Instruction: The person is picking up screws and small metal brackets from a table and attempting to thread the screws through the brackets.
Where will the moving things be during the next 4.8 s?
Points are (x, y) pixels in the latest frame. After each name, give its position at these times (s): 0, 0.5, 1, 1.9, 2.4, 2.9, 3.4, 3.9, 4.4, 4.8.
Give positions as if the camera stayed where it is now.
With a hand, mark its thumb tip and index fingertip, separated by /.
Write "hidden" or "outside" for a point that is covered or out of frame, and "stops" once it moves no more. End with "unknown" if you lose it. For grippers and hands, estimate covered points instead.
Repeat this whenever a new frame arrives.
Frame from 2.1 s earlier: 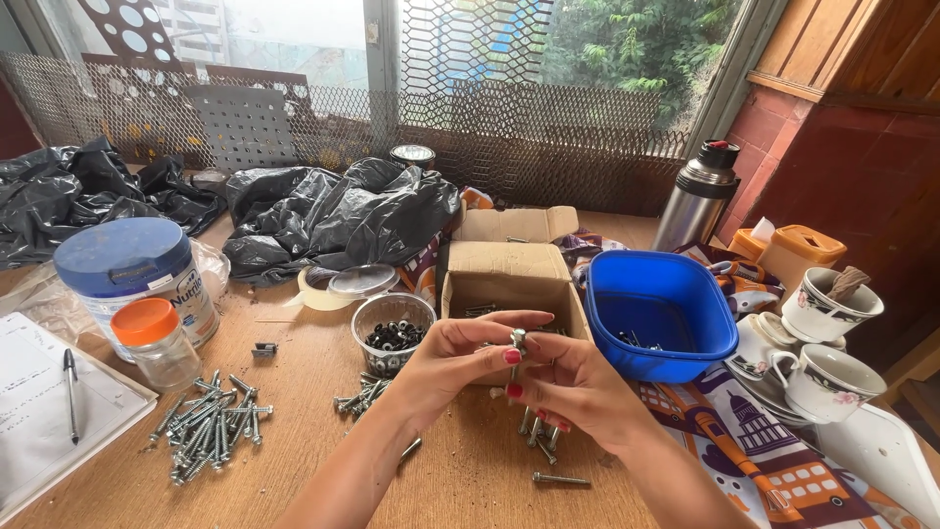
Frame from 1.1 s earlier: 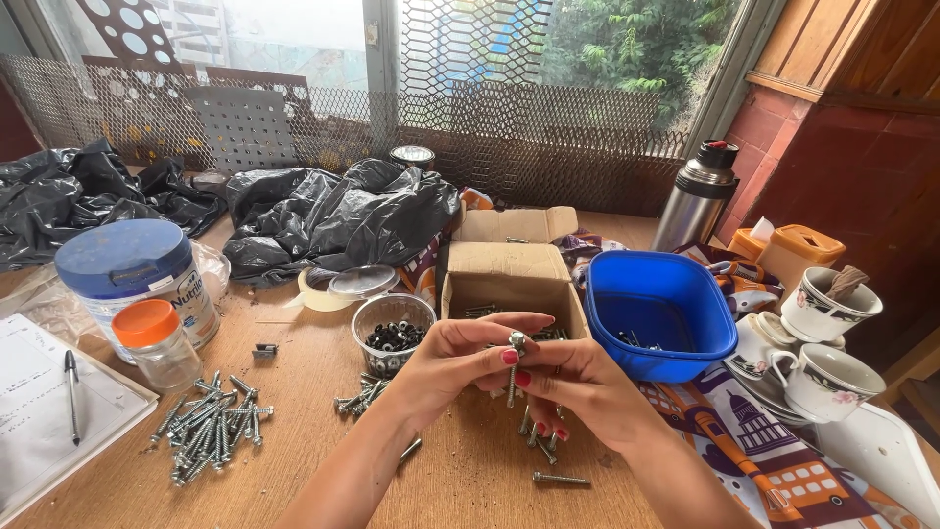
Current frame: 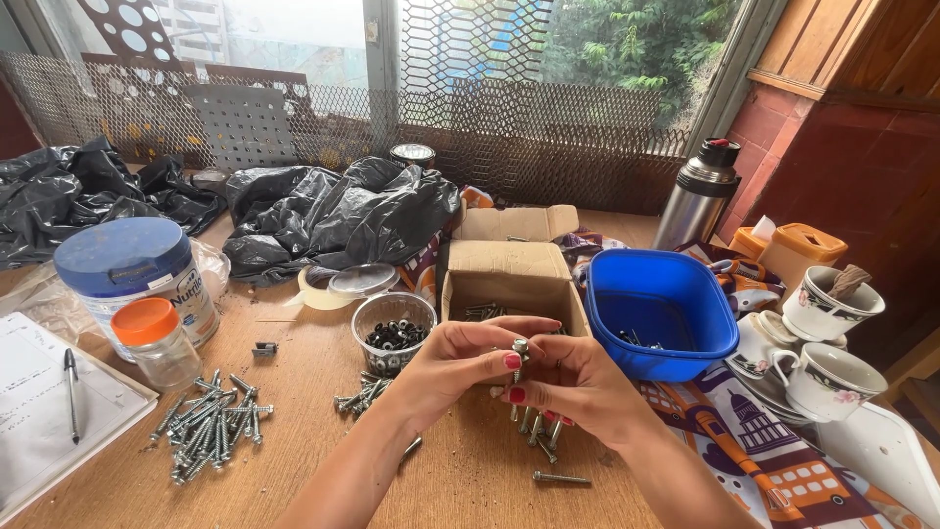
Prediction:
silver hex-head screw with fitted washer: (517, 376) (513, 375) (519, 380) (501, 374) (506, 363) (585, 267) (632, 324) hidden hidden hidden
long silver hex-head screw: (526, 420) (526, 420) (526, 420) (526, 420) (526, 420) (526, 420) (526, 420) (520, 415) (505, 315) (592, 300)
left hand: (517, 359)/(537, 349) (512, 354)/(531, 348) (517, 361)/(535, 350) (497, 347)/(519, 341) (501, 349)/(527, 329) (537, 391)/(542, 350) (525, 375)/(537, 361) (511, 390)/(526, 399) (478, 327)/(479, 308) (391, 341)/(398, 325)
right hand: (509, 392)/(501, 370) (516, 377)/(494, 367) (503, 396)/(508, 374) (506, 390)/(493, 379) (505, 390)/(500, 374) (586, 286)/(595, 274) (643, 324)/(641, 322) (629, 289)/(632, 288) (543, 323)/(532, 306) (624, 305)/(627, 289)

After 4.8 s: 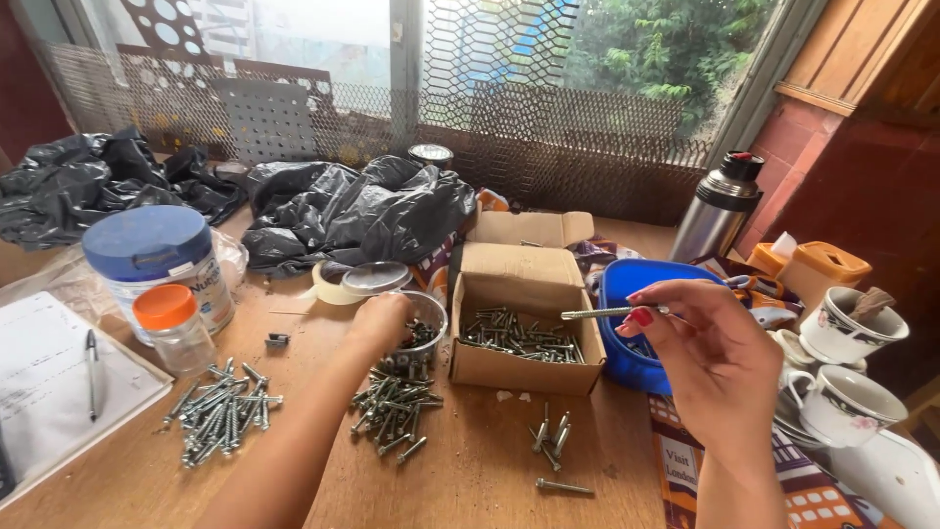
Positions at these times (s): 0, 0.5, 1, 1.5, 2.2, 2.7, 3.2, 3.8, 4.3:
long silver hex-head screw: (613, 312) (642, 328) (613, 306) (576, 322) (556, 330) (571, 336) (568, 334) (564, 329) (570, 347)
small metal and black rubber washer: hidden hidden hidden (519, 308) (519, 310) (530, 335) (529, 334) (528, 332) (535, 347)
left hand: (403, 339)/(411, 324) (418, 319)/(417, 317) (458, 292)/(458, 268) (514, 327)/(518, 292) (517, 330)/(525, 296) (523, 354)/(535, 323) (525, 355)/(534, 322) (521, 353)/(530, 322) (530, 367)/(542, 337)
right hand: (641, 317)/(646, 301) (667, 335)/(675, 318) (637, 333)/(641, 309) (615, 342)/(617, 331) (598, 367)/(602, 358) (615, 338)/(599, 324) (611, 338)/(594, 317) (595, 351)/(597, 310) (614, 324)/(622, 388)

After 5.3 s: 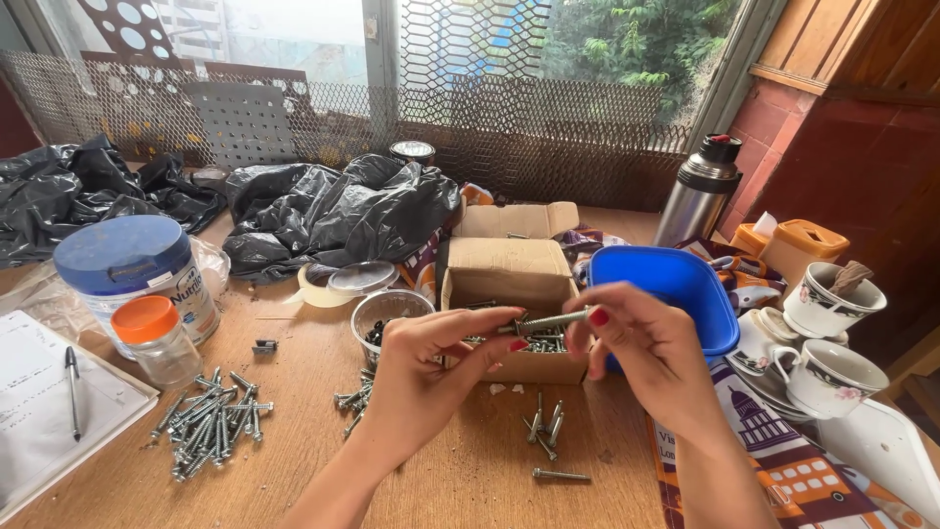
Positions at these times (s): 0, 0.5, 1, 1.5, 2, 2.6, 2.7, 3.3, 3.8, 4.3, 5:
long silver hex-head screw: (552, 320) (548, 327) (546, 319) (545, 321) (540, 326) (538, 321) (536, 322) (532, 326) (536, 336) (534, 325) (537, 327)
right hand: (594, 314)/(565, 313) (590, 318)/(576, 334) (577, 328)/(572, 308) (589, 308)/(569, 340) (581, 321)/(568, 328) (570, 331)/(567, 310) (571, 328)/(564, 314) (574, 325)/(553, 312) (578, 326)/(565, 344) (567, 336)/(572, 312) (582, 336)/(558, 317)

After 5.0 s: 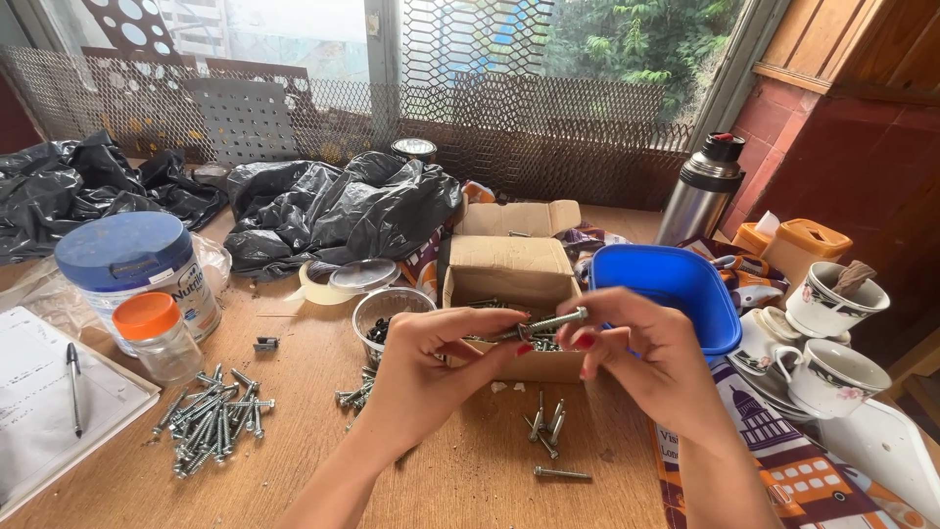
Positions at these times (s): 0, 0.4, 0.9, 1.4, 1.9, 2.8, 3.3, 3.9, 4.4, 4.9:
long silver hex-head screw: (540, 325) (536, 332) (533, 325) (540, 341) (532, 331) (528, 333) (530, 335) (526, 340) (525, 333) (538, 350)
small metal and black rubber washer: (523, 331) (521, 332) (518, 328) (530, 342) (522, 333) (522, 333) (524, 337) (526, 341) (522, 334) (532, 353)
left hand: (518, 350)/(527, 321) (517, 351)/(527, 322) (513, 345)/(522, 318) (527, 364)/(538, 335) (520, 352)/(528, 320) (521, 354)/(529, 323) (521, 357)/(532, 326) (522, 359)/(533, 328) (517, 353)/(527, 323) (529, 370)/(544, 346)
right hand: (585, 334)/(562, 315) (580, 334)/(569, 334) (570, 337)/(573, 304) (586, 319)/(598, 369) (570, 343)/(569, 321) (570, 339)/(568, 323) (577, 319)/(561, 353) (573, 334)/(565, 354) (558, 350)/(563, 314) (577, 321)/(601, 390)

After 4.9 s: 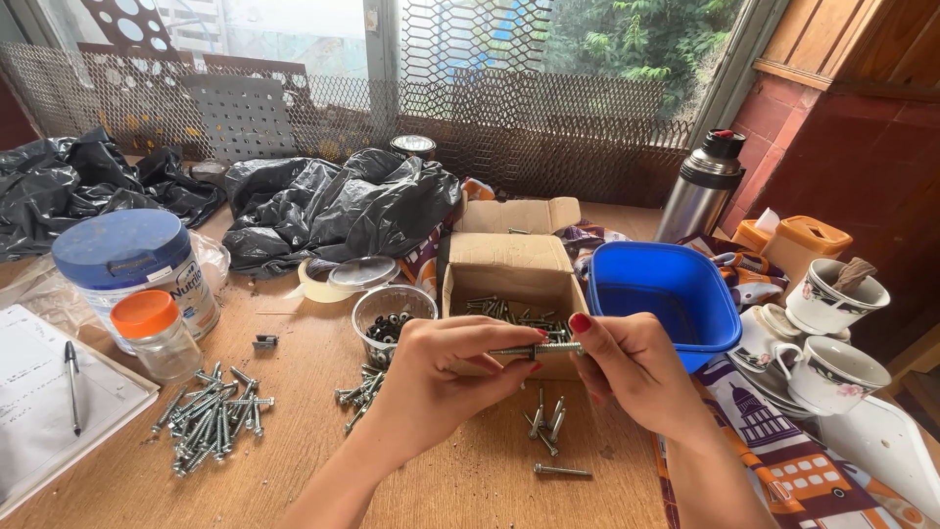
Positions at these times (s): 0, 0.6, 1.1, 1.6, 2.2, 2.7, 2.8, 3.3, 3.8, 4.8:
long silver hex-head screw: (539, 348) (532, 334) (544, 345) (530, 336) stops
small metal and black rubber washer: (533, 351) (528, 335) (536, 347) (522, 335) (527, 338) stops
left hand: (530, 368)/(545, 344) (528, 355)/(534, 330) (534, 366)/(547, 339) (525, 355)/(534, 317) (521, 357)/(530, 326) (522, 351)/(529, 329) (521, 353)/(529, 321) (524, 351)/(529, 325) (527, 352)/(532, 324) (523, 354)/(532, 333)
right hand: (578, 319)/(602, 388) (564, 339)/(563, 325) (578, 312)/(596, 386) (580, 333)/(570, 355) (530, 361)/(505, 350) (525, 366)/(495, 336) (542, 353)/(504, 333) (521, 367)/(511, 348) (529, 354)/(502, 345) (523, 369)/(511, 358)

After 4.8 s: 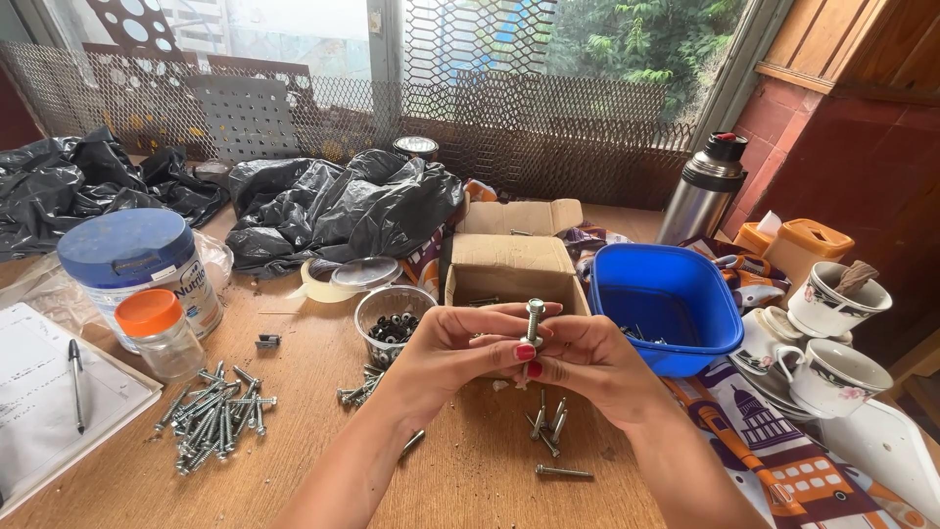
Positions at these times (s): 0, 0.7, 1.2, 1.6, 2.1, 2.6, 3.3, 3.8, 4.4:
right hand: (524, 368)/(512, 357) (524, 361)/(507, 348) (519, 348)/(490, 342) (504, 362)/(507, 349) (530, 354)/(505, 346) (508, 366)/(495, 341) (497, 372)/(499, 346) (513, 356)/(502, 344) (517, 348)/(497, 339)

